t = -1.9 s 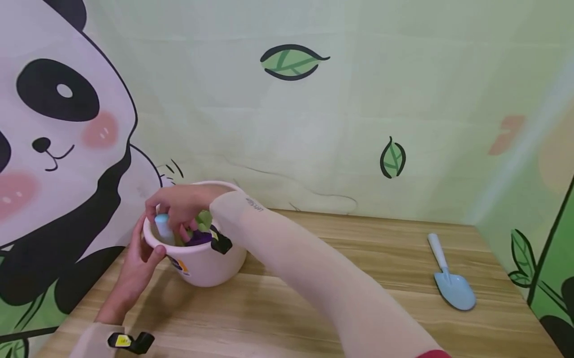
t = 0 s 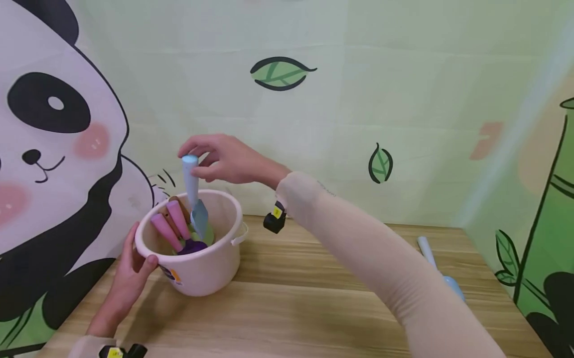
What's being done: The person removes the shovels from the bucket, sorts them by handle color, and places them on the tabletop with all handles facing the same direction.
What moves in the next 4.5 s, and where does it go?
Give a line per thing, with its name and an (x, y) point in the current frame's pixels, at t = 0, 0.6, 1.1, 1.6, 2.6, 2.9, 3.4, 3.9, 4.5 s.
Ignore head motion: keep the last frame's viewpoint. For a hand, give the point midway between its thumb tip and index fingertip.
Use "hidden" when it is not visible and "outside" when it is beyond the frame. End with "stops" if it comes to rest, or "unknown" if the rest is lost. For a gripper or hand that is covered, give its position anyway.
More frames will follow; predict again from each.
light blue toy shovel: (195, 200) (239, 177) (288, 176) (323, 182) (369, 195) (380, 201) (391, 208) (400, 227) (405, 247)
right hand: (191, 166) (240, 144) (280, 144) (315, 151) (360, 164) (371, 167) (381, 173) (387, 189) (387, 207)

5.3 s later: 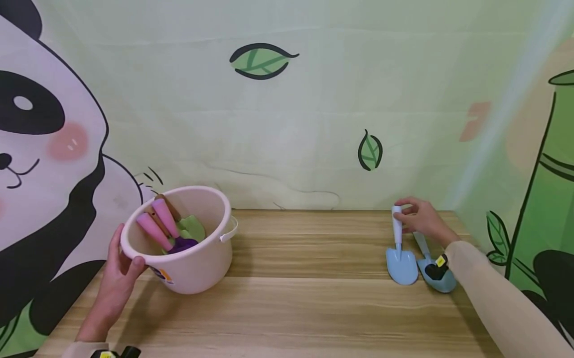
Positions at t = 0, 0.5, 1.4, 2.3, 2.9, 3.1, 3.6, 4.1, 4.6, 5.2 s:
light blue toy shovel: (399, 247) (399, 252) (399, 255) (399, 256) stops
right hand: (382, 208) (380, 214) (377, 219) (377, 218) (378, 213) (376, 212) (370, 210) (356, 203) (336, 187) (305, 174)

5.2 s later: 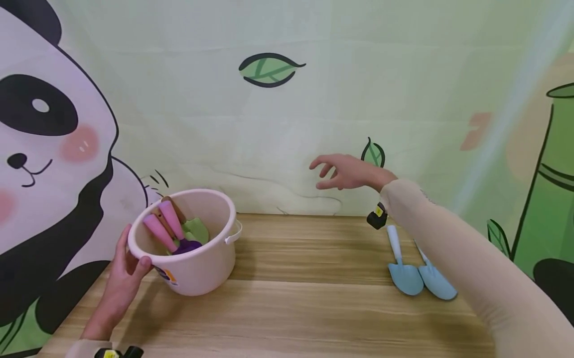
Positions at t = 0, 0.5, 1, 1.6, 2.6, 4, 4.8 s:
right hand: (309, 179) (282, 173) (255, 169) (217, 169) (179, 183) (169, 210) (173, 209)

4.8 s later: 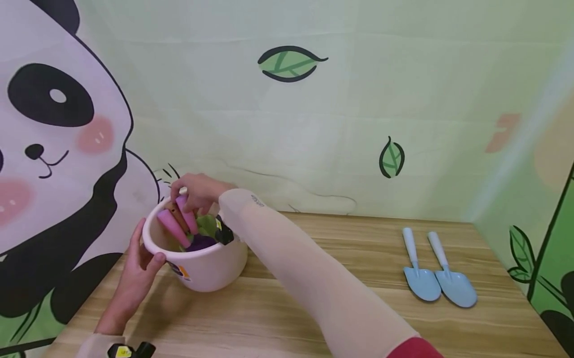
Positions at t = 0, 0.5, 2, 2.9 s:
purple shovel with pink handle: (194, 231) (195, 227) (202, 211) (212, 196)
right hand: (187, 205) (189, 200) (197, 182) (211, 165)

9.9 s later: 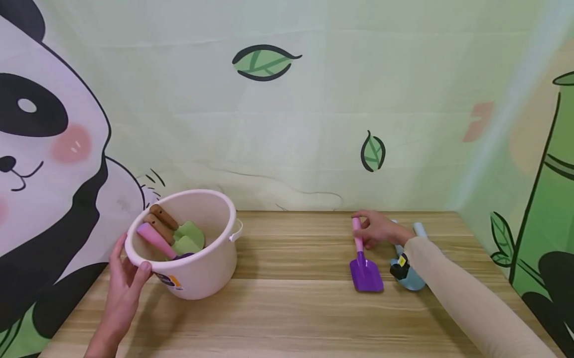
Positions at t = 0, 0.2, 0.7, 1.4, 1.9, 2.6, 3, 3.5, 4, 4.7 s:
right hand: (344, 221) (344, 222) (344, 223) (343, 218) (344, 214) (338, 211) (332, 207) (320, 197) (303, 185) (267, 180)

